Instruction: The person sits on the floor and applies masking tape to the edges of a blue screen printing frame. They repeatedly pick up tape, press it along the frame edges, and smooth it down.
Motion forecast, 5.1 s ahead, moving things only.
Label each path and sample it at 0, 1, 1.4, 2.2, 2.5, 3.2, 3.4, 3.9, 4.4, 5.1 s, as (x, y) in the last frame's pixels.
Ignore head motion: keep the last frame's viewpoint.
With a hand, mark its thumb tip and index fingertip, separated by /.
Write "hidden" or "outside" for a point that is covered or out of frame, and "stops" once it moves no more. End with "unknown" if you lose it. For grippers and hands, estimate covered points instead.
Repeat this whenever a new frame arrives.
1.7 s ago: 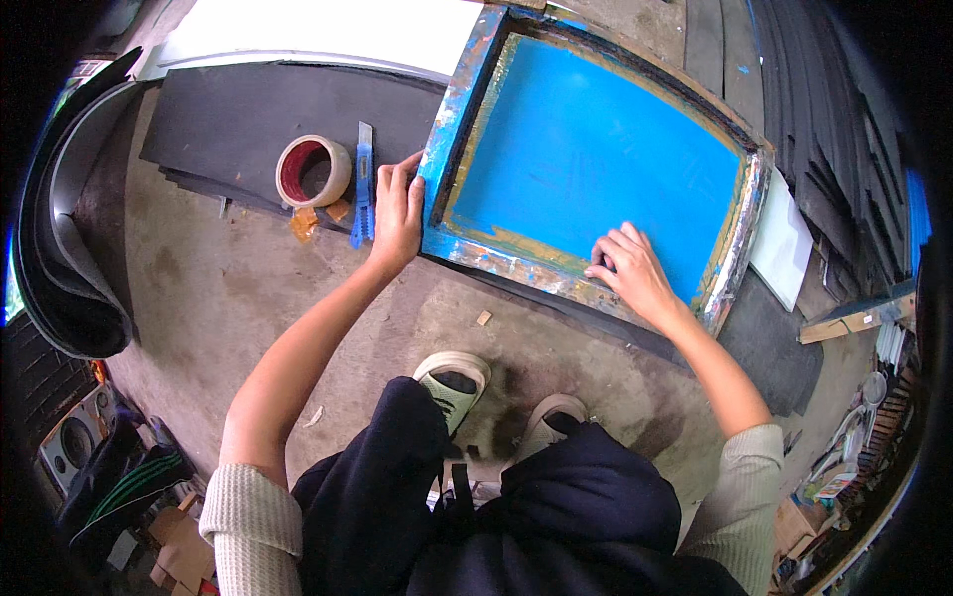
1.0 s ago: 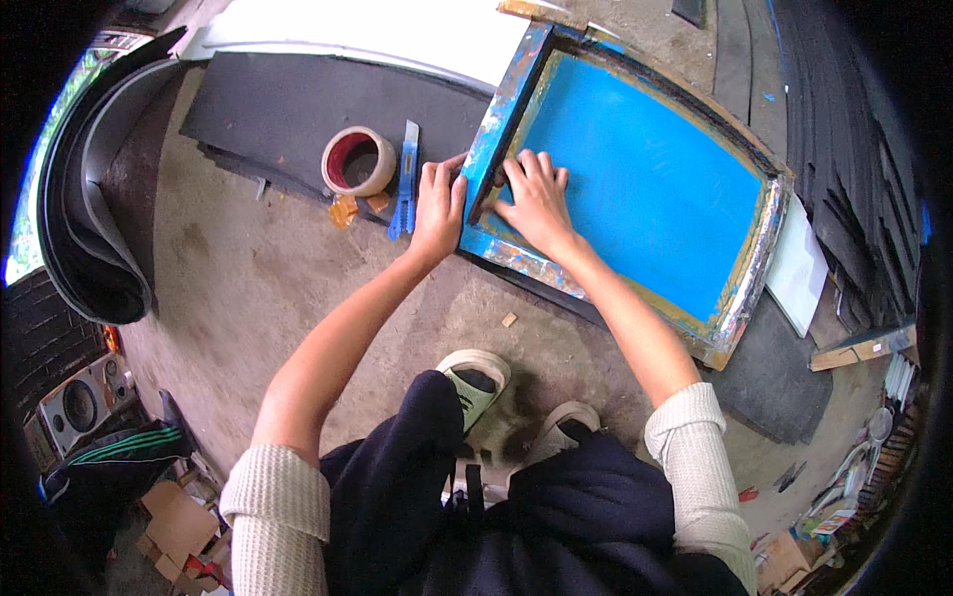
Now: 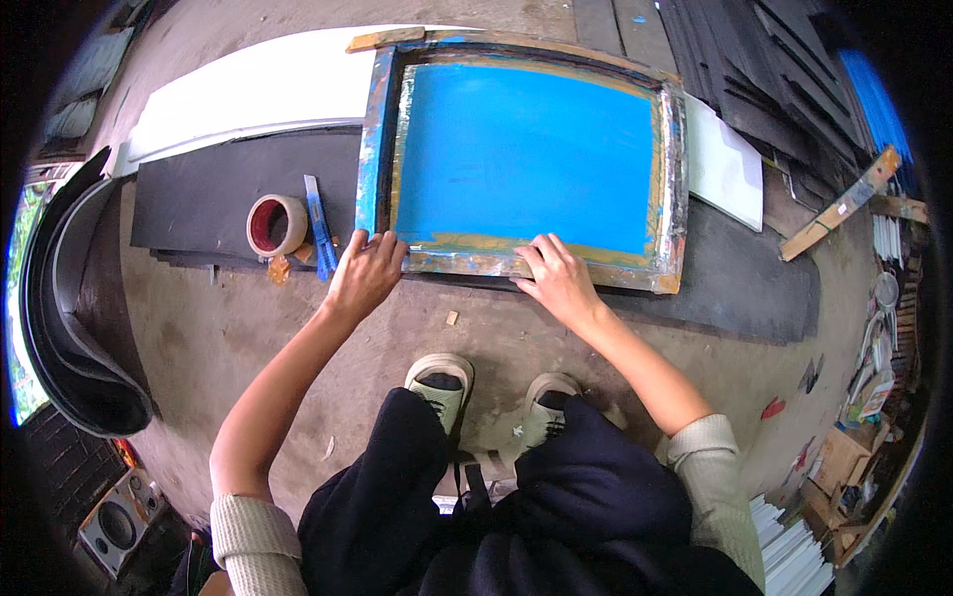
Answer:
tape roll with red core: (277, 225) (277, 225) (277, 225) (277, 225) (277, 225) (292, 214) (338, 215) (492, 221) (490, 249) (359, 250)
left hand: (391, 262)/(392, 252) (396, 276)/(399, 245) (443, 271)/(454, 247) (383, 270)/(382, 243) (304, 250)/(283, 229) (306, 266)/(307, 247) (349, 286)/(360, 268) (484, 288)/(495, 267) (503, 256)/(468, 236) (368, 232)/(331, 241)
right hand: (521, 284)/(527, 255) (470, 285)/(475, 242) (618, 288)/(620, 259) (624, 278)/(627, 240) (447, 230)/(423, 204) (368, 189)/(354, 166) (456, 228)/(432, 184) (570, 256)/(569, 238) (635, 240)/(634, 240) (660, 265)/(693, 266)

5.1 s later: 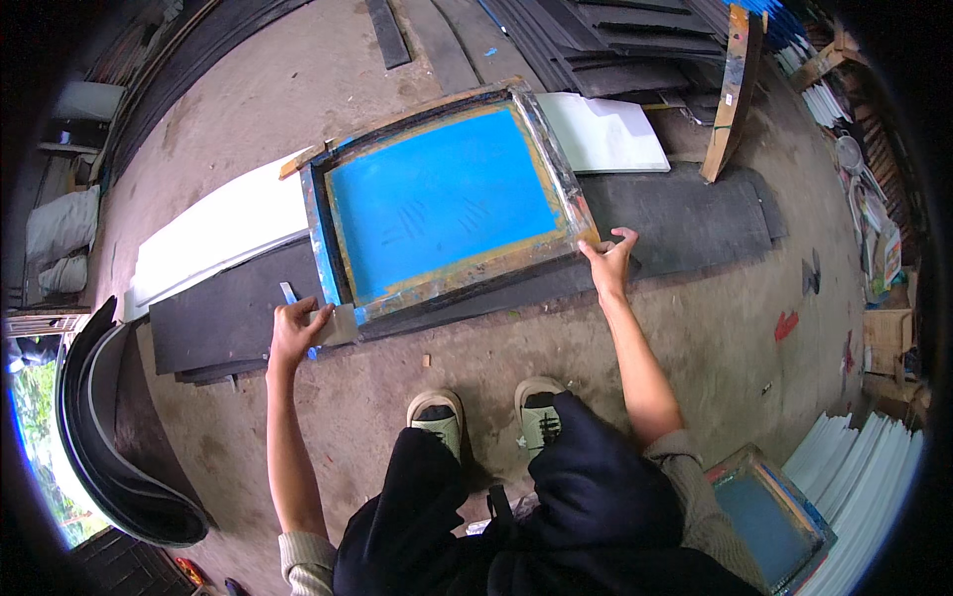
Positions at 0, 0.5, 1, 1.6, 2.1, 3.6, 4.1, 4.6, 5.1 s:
tape roll with red core: (329, 323) (335, 317) (268, 351) (309, 338) (308, 343) (307, 337) (304, 340) (266, 354) (273, 331)
blue utility knife: (296, 311) (296, 311) (296, 311) (296, 311) (296, 311) (379, 372) (400, 401) (368, 348) (310, 316)
left hand: (329, 306)/(306, 321) (335, 298)/(315, 314) (285, 326)/(268, 342) (315, 317)/(299, 325) (317, 320)/(300, 334) (298, 314)/(290, 316) (301, 316)/(292, 317) (267, 351)/(256, 348) (294, 337)/(280, 329)
right hand: (581, 244)/(612, 231) (582, 240)/(611, 236) (585, 238)/(606, 237) (561, 229)/(572, 204) (384, 351)/(350, 318) (361, 335)/(376, 325) (382, 370)/(397, 361) (339, 319)/(349, 305) (341, 302)/(336, 290)

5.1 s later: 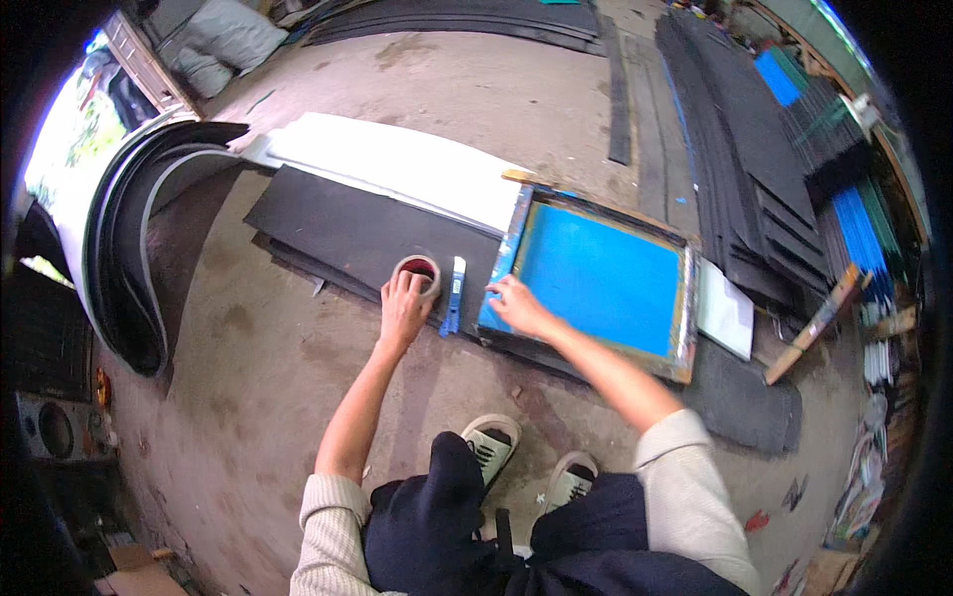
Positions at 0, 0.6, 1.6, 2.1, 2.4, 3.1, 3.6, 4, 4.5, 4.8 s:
strip of clear tape: hidden (594, 345) (645, 321) (662, 296) (661, 291) (608, 318) (597, 333) (594, 335) stops
left hand: (431, 297)/(426, 281) (494, 319)/(497, 306) (494, 278)/(489, 261) (477, 248)/(459, 207) (485, 229)/(483, 232) (505, 277)/(494, 278) (501, 301)/(497, 290) (494, 310)/(489, 300) stops
right hand: (488, 300)/(487, 288) (669, 369)/(669, 356) (736, 349)/(743, 340) (763, 328)/(766, 323) (768, 321)/(765, 317) (690, 349)/(702, 338) (683, 354)/(685, 336) (674, 360)/(676, 342) (673, 361)/(673, 345) (672, 362)/(671, 348)

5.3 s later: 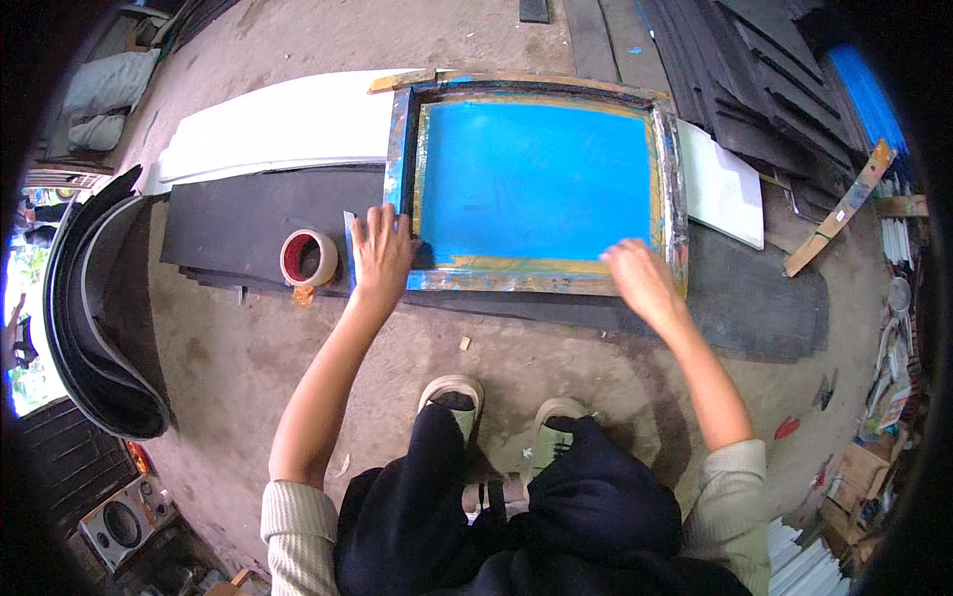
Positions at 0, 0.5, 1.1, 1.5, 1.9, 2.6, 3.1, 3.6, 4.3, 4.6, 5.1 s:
left hand: (411, 241)/(400, 218) (436, 290)/(450, 250) (434, 296)/(434, 254) (412, 291)/(411, 265) (406, 275)/(408, 266) (394, 293)/(403, 280) (389, 308)/(409, 285) (484, 289)/(490, 240) (434, 325)/(412, 276) (502, 331)/(491, 273) (418, 288)/(386, 259)
right hand: (608, 262)/(616, 261) (536, 300)/(540, 271) (650, 305)/(652, 272) (660, 296)/(659, 272) (667, 287)/(662, 276) (668, 300)/(660, 288) (676, 312)/(664, 295) (516, 291)/(513, 248) (641, 308)/(667, 276) (519, 316)/(519, 275) (648, 298)/(656, 275)

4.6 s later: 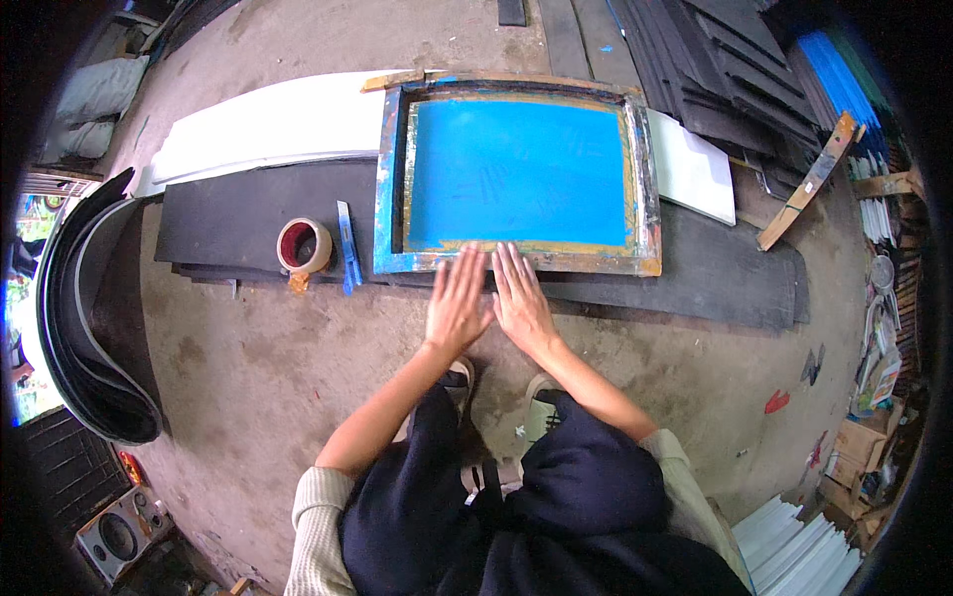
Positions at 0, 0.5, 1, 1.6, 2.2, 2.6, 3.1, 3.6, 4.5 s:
blue screen printing frame: (518, 173) (518, 173) (518, 173) (518, 173) (518, 173) (518, 173) (518, 173) (518, 175) (530, 66)
left hand: (489, 310)/(476, 254) (408, 273)/(377, 246) (397, 261)/(371, 242) (397, 256)/(374, 236) (399, 256)/(376, 238) (397, 259)/(375, 241) (387, 254)/(366, 240) (428, 255)/(376, 285) (407, 136)/(356, 142)
right hand: (504, 294)/(502, 254) (625, 271)/(630, 248) (458, 263)/(467, 259) (504, 258)/(495, 253) (458, 257)/(426, 257) (535, 247)/(499, 254) (650, 255)/(631, 259) (623, 174)/(658, 150) (698, 158)/(745, 155)

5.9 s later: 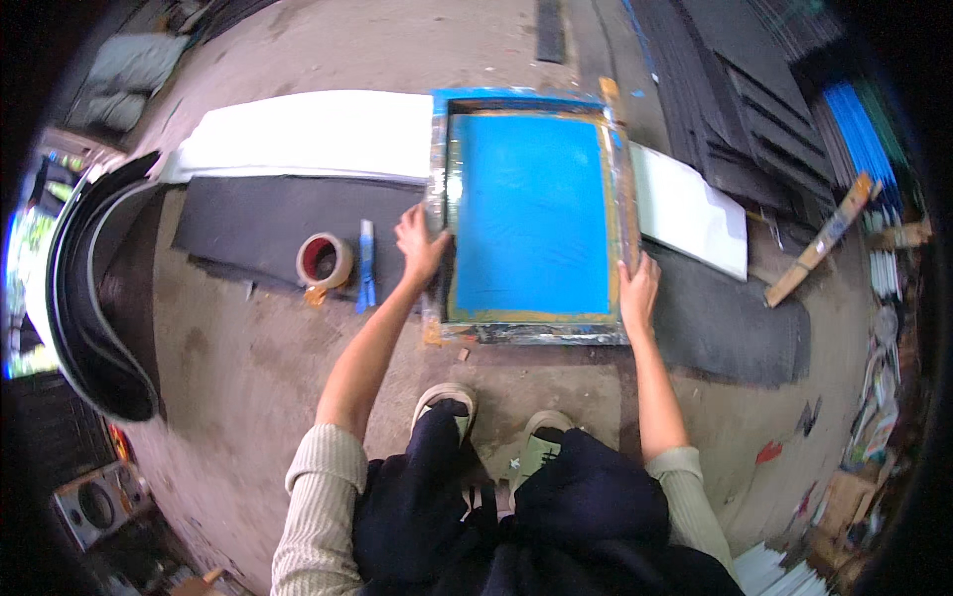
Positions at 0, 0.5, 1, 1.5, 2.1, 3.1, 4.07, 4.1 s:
tape roll with red core: (323, 261) (327, 261) (370, 281) (336, 393) (445, 324) (327, 318) (333, 326) (343, 322)
left hand: (449, 235)/(423, 202) (353, 279)/(341, 259) (337, 307)/(347, 279) (243, 398)/(258, 365) (378, 328)/(403, 294) (350, 307)/(326, 309) (363, 311)/(346, 309) (365, 311)/(348, 310)
right hand: (620, 262)/(645, 248) (402, 226)/(388, 210) (446, 241)/(411, 215) (537, 403)/(502, 357) (560, 301)/(564, 292) (624, 324)/(638, 317) (625, 324)/(663, 320) (627, 326)/(666, 322)

